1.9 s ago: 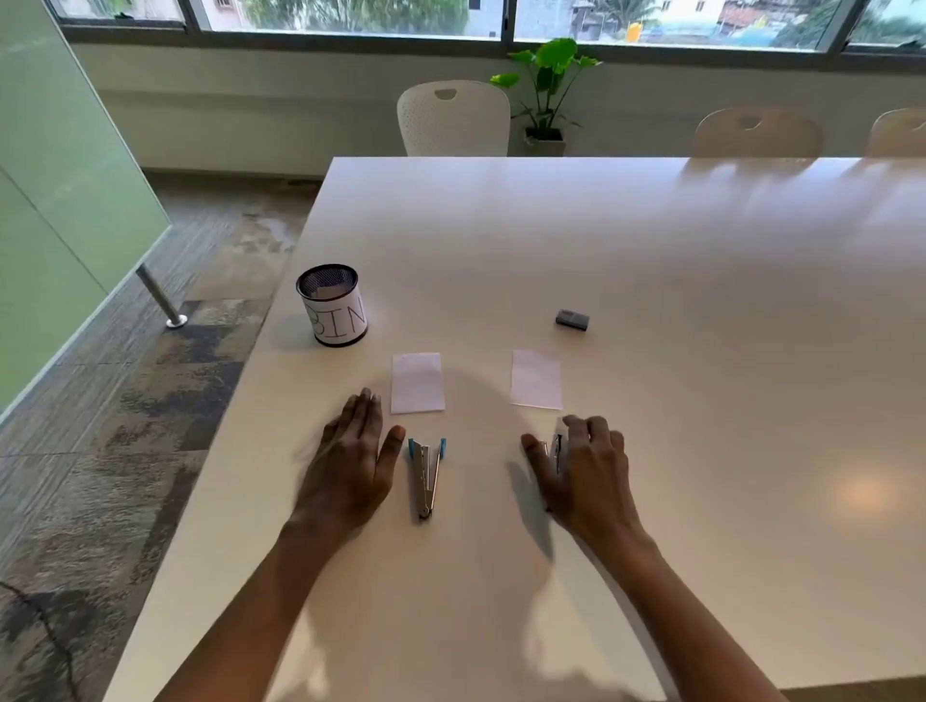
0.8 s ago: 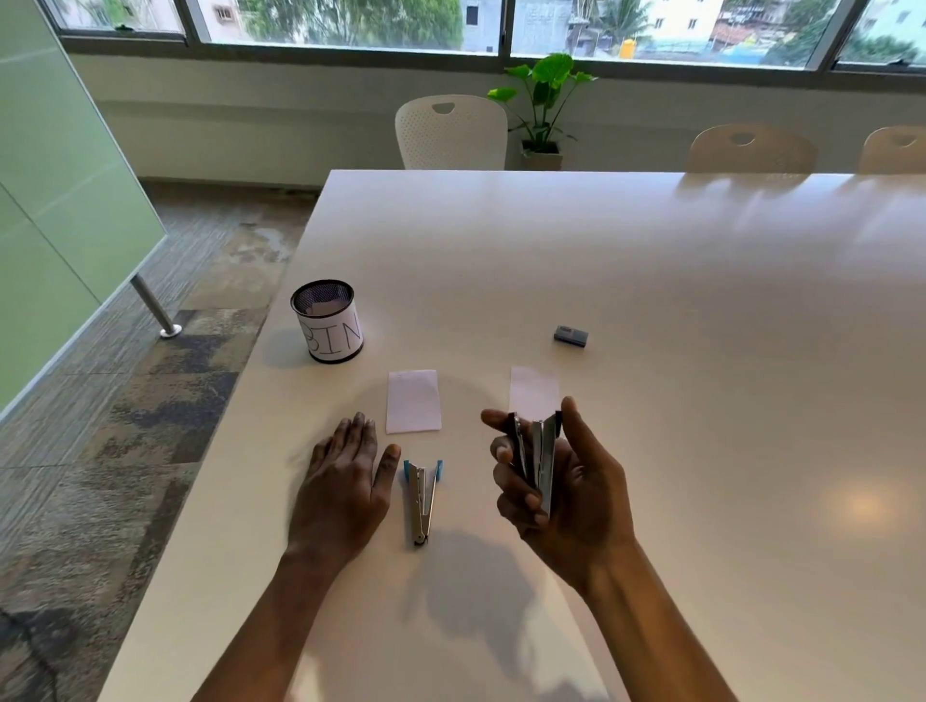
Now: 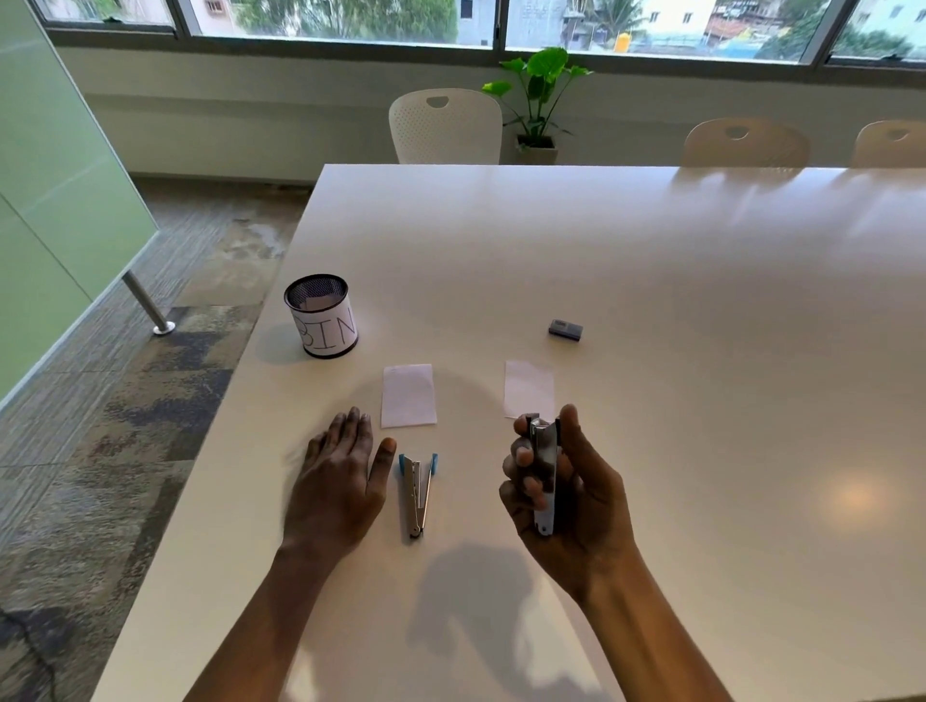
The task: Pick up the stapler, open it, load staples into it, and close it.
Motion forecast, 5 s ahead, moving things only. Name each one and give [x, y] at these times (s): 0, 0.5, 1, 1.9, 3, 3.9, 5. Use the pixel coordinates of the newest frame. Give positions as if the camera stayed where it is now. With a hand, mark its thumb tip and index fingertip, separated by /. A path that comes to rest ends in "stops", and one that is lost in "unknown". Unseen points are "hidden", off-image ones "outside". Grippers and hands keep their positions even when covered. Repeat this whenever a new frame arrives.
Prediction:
black and silver stapler: [544, 473] [546, 466] [537, 483] [529, 501] [507, 483] [495, 481] [513, 509]
left hand: [386, 444]/[363, 415] [378, 418]/[379, 400] [534, 487]/[535, 459] [528, 490]/[530, 462] [461, 453]/[481, 430] [453, 433]/[477, 417] [479, 454]/[502, 443]
right hand: [564, 415]/[511, 430] [572, 403]/[497, 413] [556, 423]/[485, 426] [538, 469]/[521, 460] [548, 497]/[565, 479] [516, 458]/[513, 424] [506, 467]/[496, 438]

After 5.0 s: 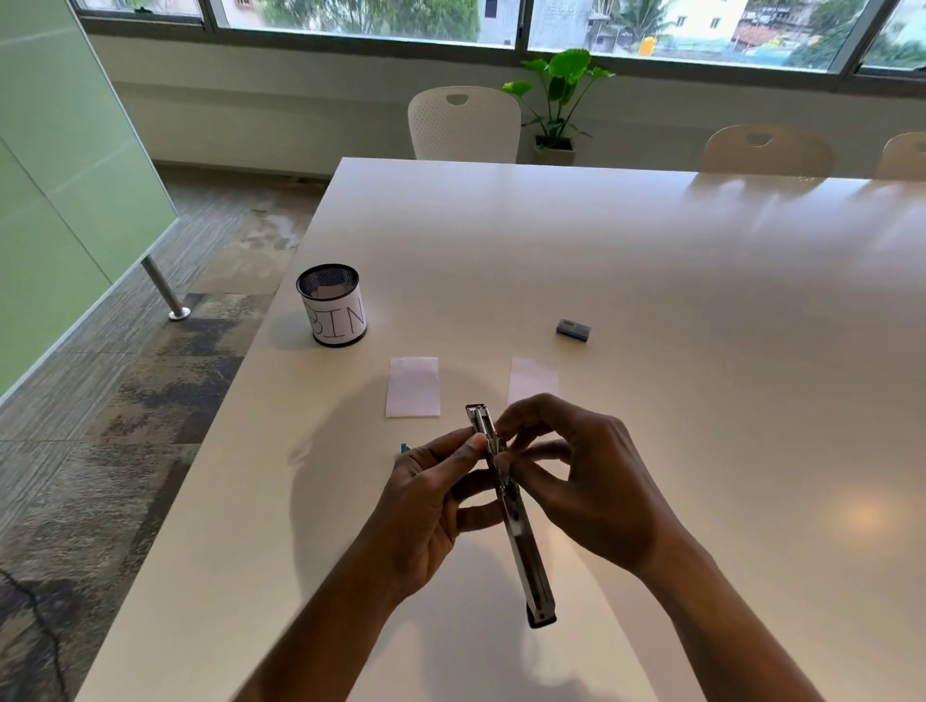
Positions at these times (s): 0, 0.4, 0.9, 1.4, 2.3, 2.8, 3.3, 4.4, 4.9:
right hand: [504, 456]/[495, 427] [511, 487]/[491, 461] [512, 431]/[488, 403] [504, 441]/[481, 419] [501, 437]/[481, 429] [499, 438]/[479, 413] [498, 447]/[477, 432] [501, 429]/[480, 405] [507, 434]/[490, 413]

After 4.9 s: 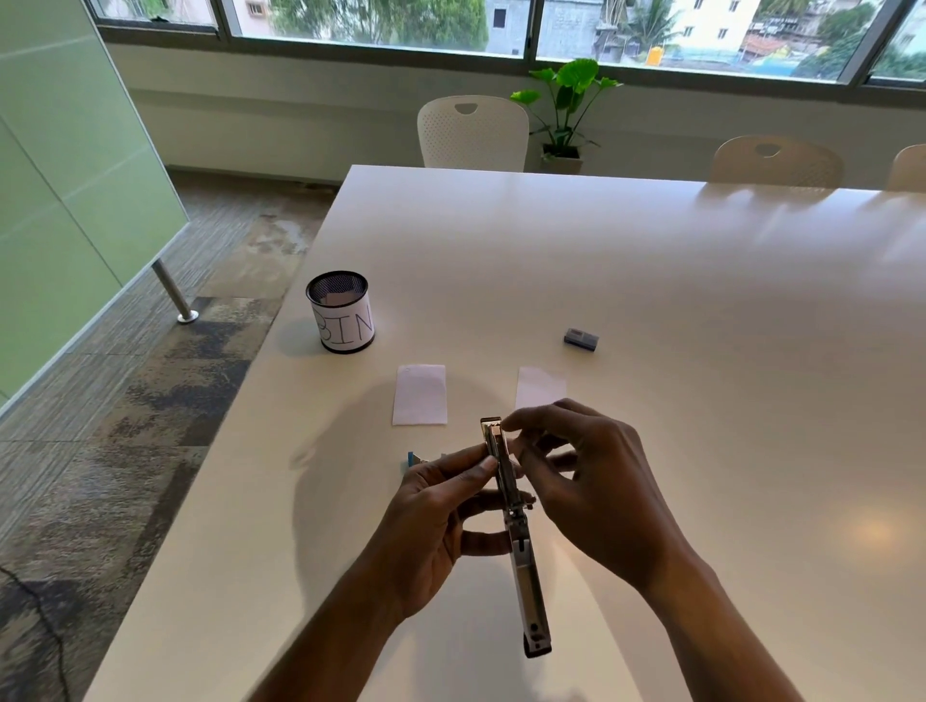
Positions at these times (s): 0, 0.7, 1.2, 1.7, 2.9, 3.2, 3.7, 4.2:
right hand: [517, 446]/[500, 424] [507, 459]/[493, 449] [510, 448]/[489, 424] [541, 440]/[559, 398] [513, 446]/[493, 426] [502, 447]/[487, 433] [500, 457]/[488, 446] [512, 451]/[494, 425]

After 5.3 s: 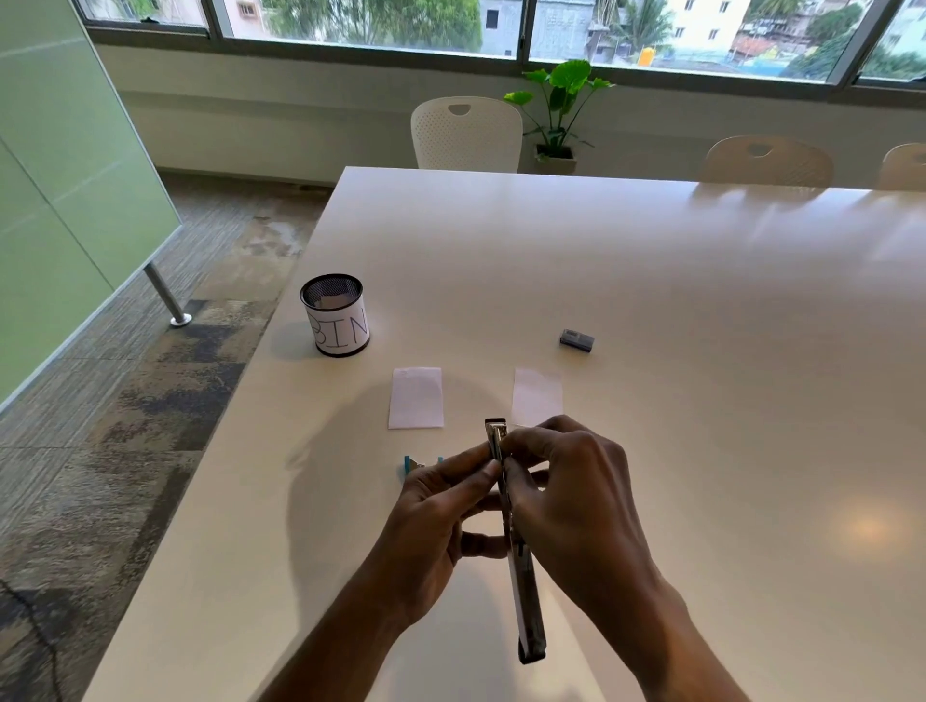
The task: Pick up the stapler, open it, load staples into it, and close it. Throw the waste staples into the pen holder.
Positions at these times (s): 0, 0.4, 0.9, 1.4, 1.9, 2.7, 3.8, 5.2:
black and silver stapler: [517, 533] [520, 542] [520, 540] [522, 532] [528, 521] [532, 473] [519, 481] [519, 481]
thin bit of waste staples: hidden hidden [533, 522] [540, 427] hidden hidden hidden hidden
left hand: [492, 470]/[522, 446] [499, 474]/[527, 455] [501, 475]/[528, 462] [514, 466]/[539, 452] [534, 453]/[544, 447] [561, 476]/[570, 450] [540, 446]/[535, 395] [367, 381]/[355, 361]
right hand: [506, 457]/[488, 449] [510, 466]/[503, 470] [520, 477]/[510, 479] [551, 427]/[552, 417] [556, 426]/[557, 417] [602, 455]/[611, 438] [590, 423]/[589, 404] [347, 276]/[346, 267]

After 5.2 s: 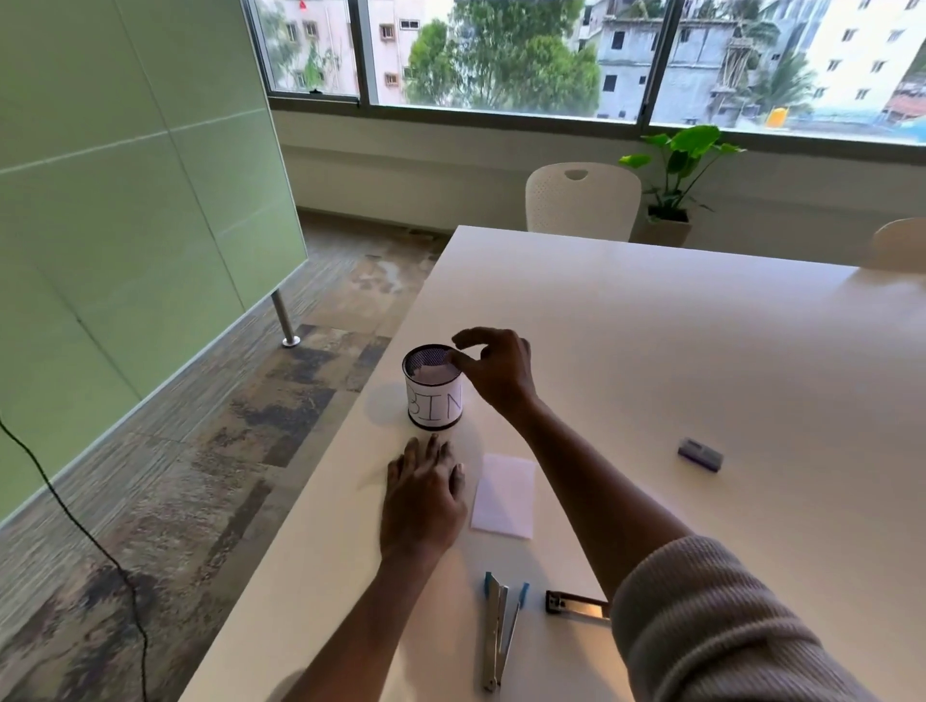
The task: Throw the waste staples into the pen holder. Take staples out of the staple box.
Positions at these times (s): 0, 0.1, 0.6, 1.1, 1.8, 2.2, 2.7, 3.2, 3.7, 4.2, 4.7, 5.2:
left hand: [457, 467]/[446, 439] [456, 468]/[446, 442] [482, 446]/[472, 429] [652, 465]/[646, 450] [709, 448]/[690, 447] [697, 456]/[675, 447] [698, 455]/[680, 448] [695, 454]/[678, 447] [694, 452]/[678, 445] [697, 451]/[680, 446] [685, 452]/[678, 446] [689, 452]/[674, 446]
right hand: [453, 355]/[454, 345] [467, 345]/[469, 339] [653, 396]/[656, 402] [718, 507]/[725, 501] [727, 476]/[730, 450] [738, 483]/[735, 461] [751, 476]/[739, 472] [733, 467]/[730, 465] [736, 465]/[733, 464] [736, 493]/[733, 491] [754, 472]/[748, 473] [726, 463]/[729, 463]

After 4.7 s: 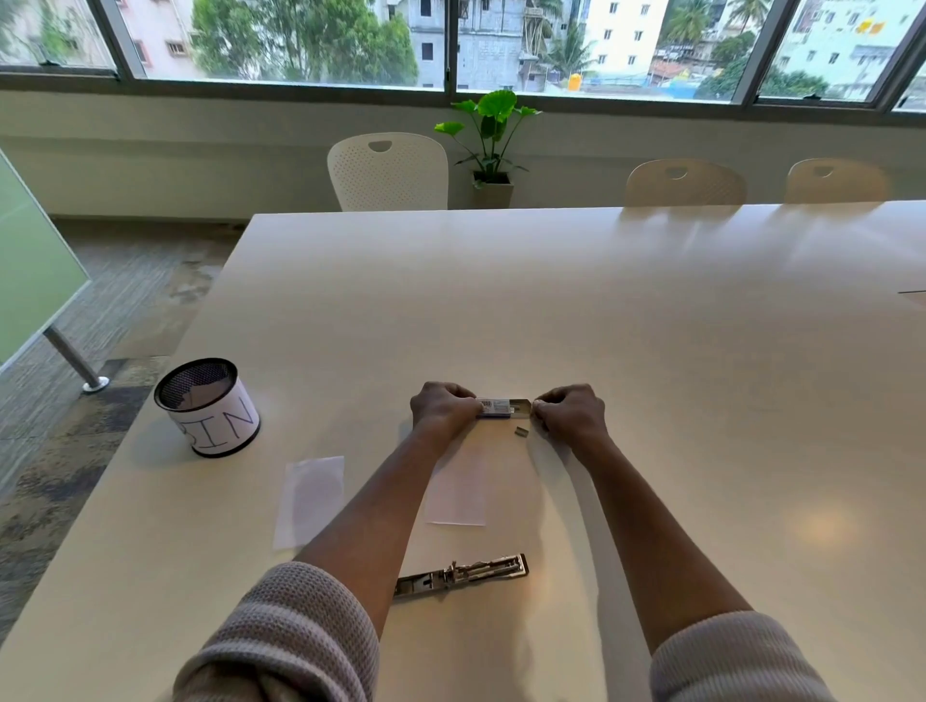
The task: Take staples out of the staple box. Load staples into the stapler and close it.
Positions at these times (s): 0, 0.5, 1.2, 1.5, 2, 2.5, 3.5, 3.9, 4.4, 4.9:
black and silver stapler: [453, 576] [453, 576] [453, 576] [453, 576] [453, 576] [464, 572] [435, 650] [430, 637] [436, 635] [445, 642]
left hand: [480, 403]/[475, 399] [484, 402]/[473, 400] [476, 389]/[467, 394] [456, 394]/[453, 391] [477, 605]/[454, 541] [468, 584]/[460, 569] [457, 620]/[451, 554] [439, 619]/[432, 546] [443, 626]/[440, 555] [453, 625]/[455, 565]
right hand: [537, 405]/[535, 407] [516, 403]/[520, 402] [517, 429]/[521, 418] [524, 436]/[518, 432] [505, 470]/[501, 465] [502, 540]/[501, 536] [449, 517]/[441, 495] [466, 536]/[452, 514] [448, 578]/[439, 550] [451, 597]/[440, 564]

